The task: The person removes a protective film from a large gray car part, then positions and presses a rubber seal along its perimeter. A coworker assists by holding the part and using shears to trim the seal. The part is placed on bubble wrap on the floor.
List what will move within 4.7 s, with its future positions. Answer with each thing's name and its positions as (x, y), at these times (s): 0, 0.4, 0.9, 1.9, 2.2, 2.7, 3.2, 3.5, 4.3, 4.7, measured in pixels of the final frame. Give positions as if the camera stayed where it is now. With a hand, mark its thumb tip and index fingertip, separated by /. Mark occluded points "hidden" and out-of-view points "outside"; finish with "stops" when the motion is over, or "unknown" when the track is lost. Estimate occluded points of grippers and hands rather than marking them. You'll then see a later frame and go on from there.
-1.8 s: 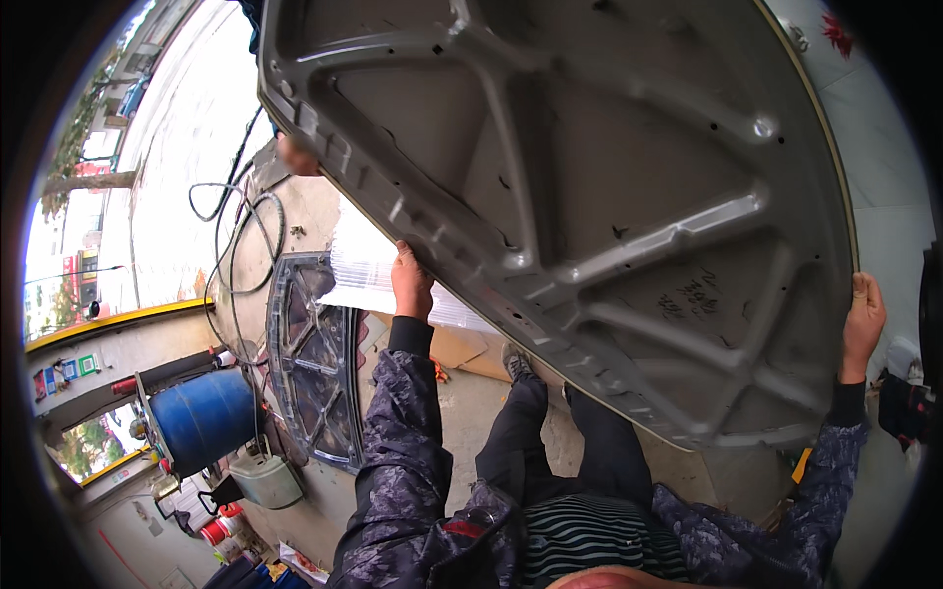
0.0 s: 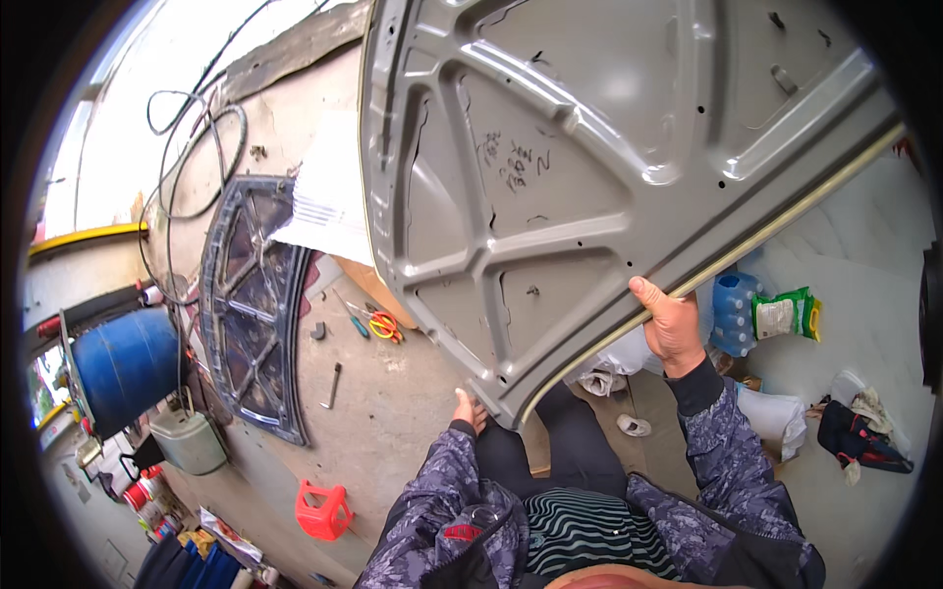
gray car hood panel: (634, 125) (604, 127) (480, 154) (521, 229) (525, 219) (518, 217) (523, 209) (504, 203) (405, 131) (342, 147)
left hand: (458, 388)/(479, 399) (424, 382)/(450, 385) (326, 408)/(350, 403) (281, 383)/(299, 389) (297, 358)/(313, 360) (317, 343)/(333, 343) (307, 354)/(318, 351) (303, 361)/(313, 360) (306, 388)/(318, 389) (334, 412)/(345, 409)
right hand: (636, 286)/(644, 259) (586, 277)/(591, 257) (487, 317)/(485, 306) (496, 356)/(502, 341) (500, 339)/(509, 325) (506, 324)/(508, 314) (510, 326)/(514, 312) (505, 323)/(504, 313) (451, 247)/(452, 238) (410, 242)/(411, 236)

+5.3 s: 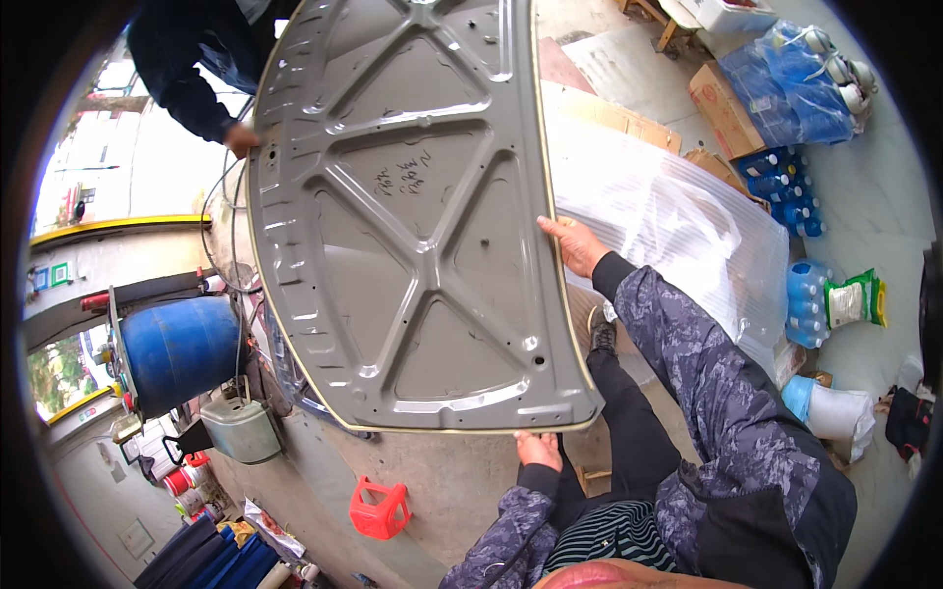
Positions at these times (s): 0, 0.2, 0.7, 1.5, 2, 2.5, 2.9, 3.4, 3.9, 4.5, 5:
gray car hood panel: (401, 147) (400, 144) (461, 167) (539, 198) (548, 202) (546, 207) (543, 213) (550, 201) stops
left hand: (514, 428)/(525, 420) (533, 415)/(549, 404) (408, 375)/(437, 359) (574, 326)/(594, 327) (599, 327)/(609, 343) (594, 327)/(605, 350) (579, 323)/(593, 347) (590, 319)/(602, 340) (546, 281)/(548, 288) (409, 344)/(408, 346) (394, 292)/(388, 284)
right hand: (541, 217)/(537, 223) (544, 231)/(541, 240) (622, 209)/(623, 219) (710, 137)/(726, 149) (694, 139)/(709, 145) (680, 146)/(692, 156) (676, 157)/(691, 161) (602, 207)/(610, 200) (606, 274)/(607, 261) (593, 273)/(590, 258) (568, 311)/(574, 296)

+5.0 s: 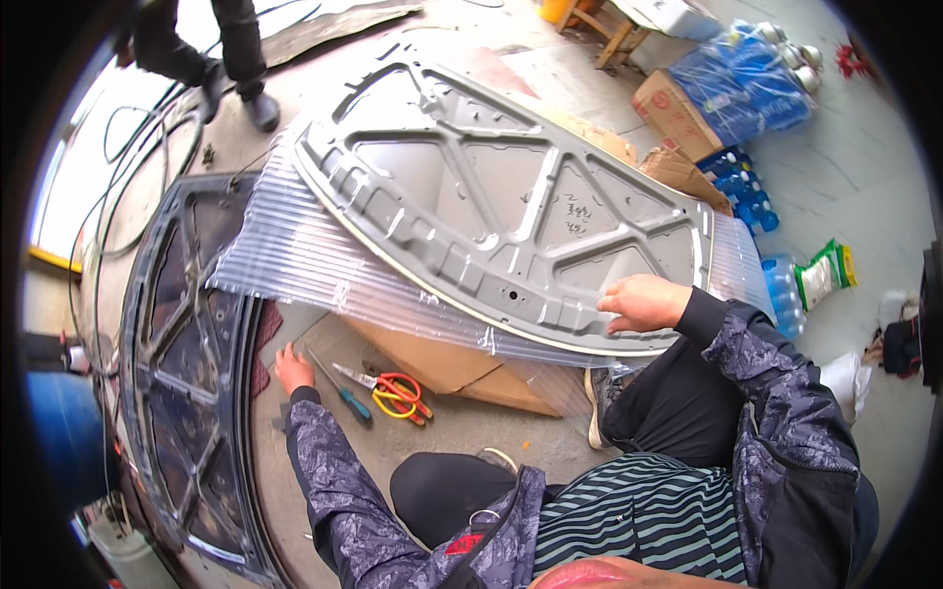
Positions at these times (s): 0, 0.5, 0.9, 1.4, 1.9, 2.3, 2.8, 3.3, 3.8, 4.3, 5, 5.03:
small dark clip: (284, 356) (283, 359) (311, 344) (563, 270) (520, 272) (506, 298) (526, 295) (518, 293) (489, 283) (490, 276) hidden hidden
left hand: (297, 355)/(287, 344) (292, 364)/(285, 359) (319, 358)/(312, 343) (566, 275)/(566, 263) (525, 276)/(524, 279) (497, 292)/(494, 292) (514, 287)/(510, 288) (507, 294)/(501, 296) (487, 287)/(473, 288) stops
right hand: (612, 330)/(612, 309) (625, 336)/(631, 318) (606, 325)/(604, 302) (576, 293)/(574, 268) (582, 292)/(577, 289) (564, 333)/(559, 326) (578, 310)/(567, 301) (574, 330)/(578, 318) (588, 327)/(590, 315) (603, 322)/(604, 310) (595, 323)/(590, 312) (594, 323)/(588, 313)

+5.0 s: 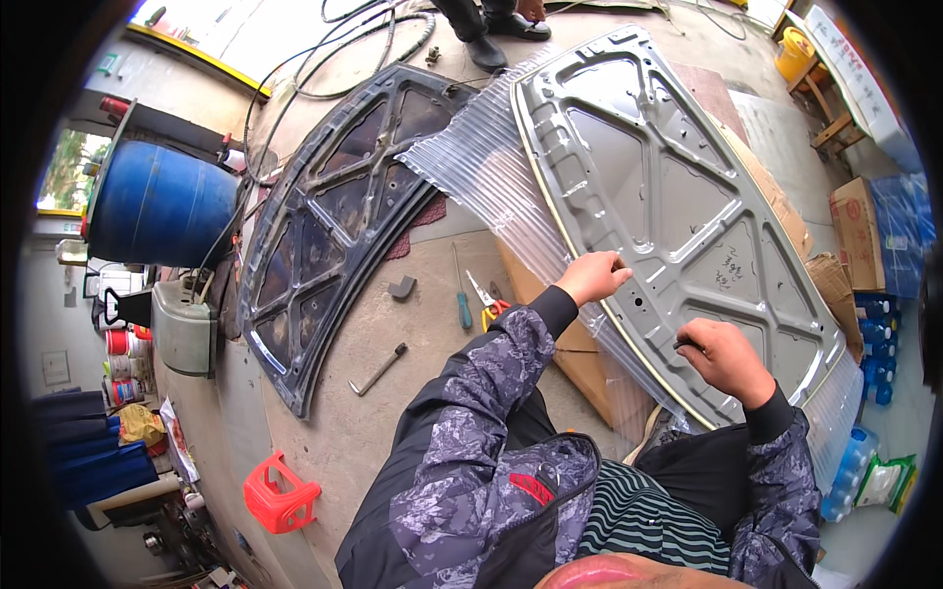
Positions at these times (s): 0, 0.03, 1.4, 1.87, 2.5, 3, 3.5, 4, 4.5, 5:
thin beige rubber hose with black nozzle: hidden hidden (680, 19) (680, 19) (680, 19) (714, 187) (693, 181) (723, 191) stops
left hand: (629, 274)/(618, 270) (629, 274)/(618, 270) (622, 267)/(613, 263) (638, 272)/(631, 266) (622, 283)/(615, 265) (600, 300)/(602, 270) stops
right hand: (684, 353)/(685, 341) (683, 353)/(684, 341) (681, 344)/(685, 336) (783, 314)/(780, 299) (796, 273)/(794, 278) (760, 229)/(756, 241) (730, 250)/(731, 252) (765, 259)/(770, 257) (776, 278)/(780, 277) (779, 283)/(780, 279)

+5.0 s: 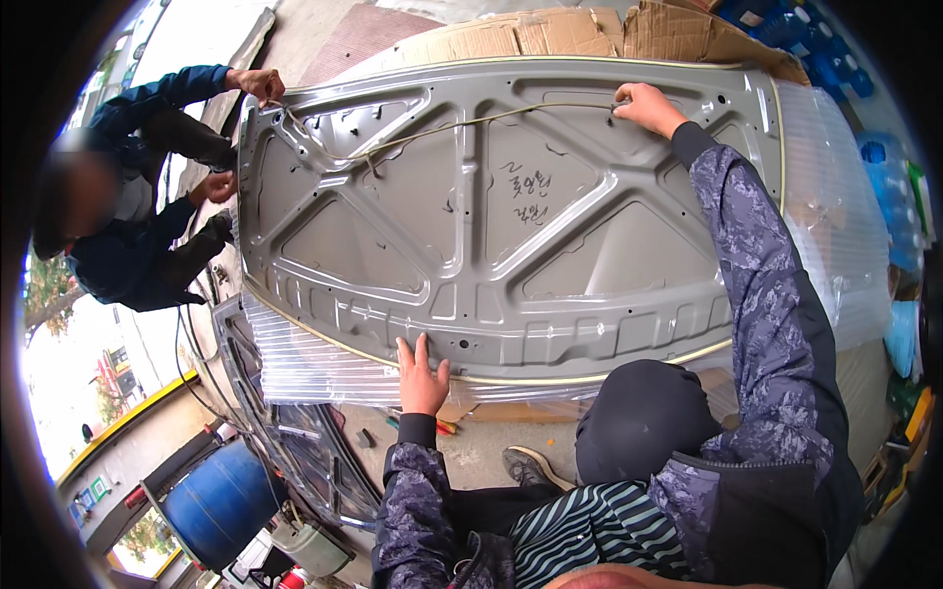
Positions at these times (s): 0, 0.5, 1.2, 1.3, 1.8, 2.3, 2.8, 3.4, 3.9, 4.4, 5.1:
thin beige rubber hose with black nozzle: (435, 130) (463, 128) (471, 128) (472, 127) (466, 119) (455, 104) (447, 137) (444, 167) (438, 175) (435, 180) (440, 191)
left hand: (445, 365)/(421, 335) (441, 365)/(419, 335) (443, 362)/(418, 332) (444, 362)/(418, 331) (445, 360)/(420, 327) (459, 328)/(435, 297) (549, 210)/(555, 204) (548, 221)/(555, 214) (564, 228)/(557, 221) (574, 229)/(559, 227) (565, 222)/(557, 216)
right hand: (619, 109)/(619, 98) (634, 99)/(626, 91) (642, 110)/(641, 97) (636, 111)/(634, 98) (620, 110)/(622, 105) (599, 143)/(599, 139) (590, 238)/(577, 218) (595, 245)/(598, 230) (594, 244)/(598, 233) (596, 246)/(593, 233) (588, 234)/(584, 233)

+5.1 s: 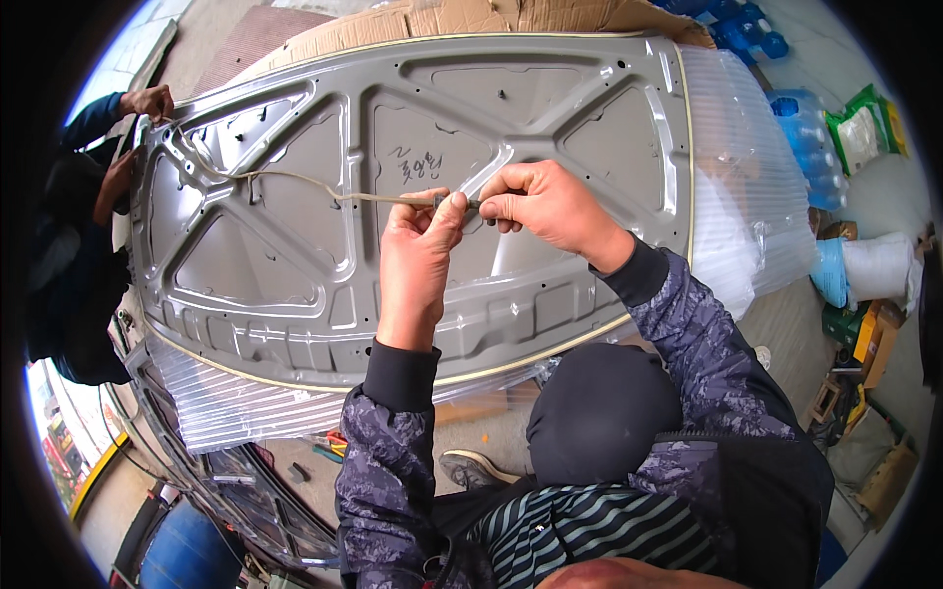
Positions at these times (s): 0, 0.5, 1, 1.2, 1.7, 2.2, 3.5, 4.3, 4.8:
thin beige rubber hose with black nozzle: (321, 186) (289, 193) (281, 157) (270, 170) (241, 202) (217, 238) (219, 235) (244, 216) (246, 201)
left hand: (457, 196)/(449, 192) (474, 206)/(467, 204) (478, 194)/(484, 199) (480, 191)/(485, 192) (389, 300)/(389, 267) (286, 372)/(299, 340) (219, 378)/(215, 351) (214, 377)/(217, 384) (214, 375)/(222, 384)
right hand: (484, 206)/(480, 207) (489, 219)/(485, 221) (536, 220)/(542, 217) (530, 221)/(533, 213) (489, 219)/(502, 207) (373, 211)/(396, 189) (341, 192)/(366, 193) (432, 207)/(456, 215) (466, 212)/(497, 203)

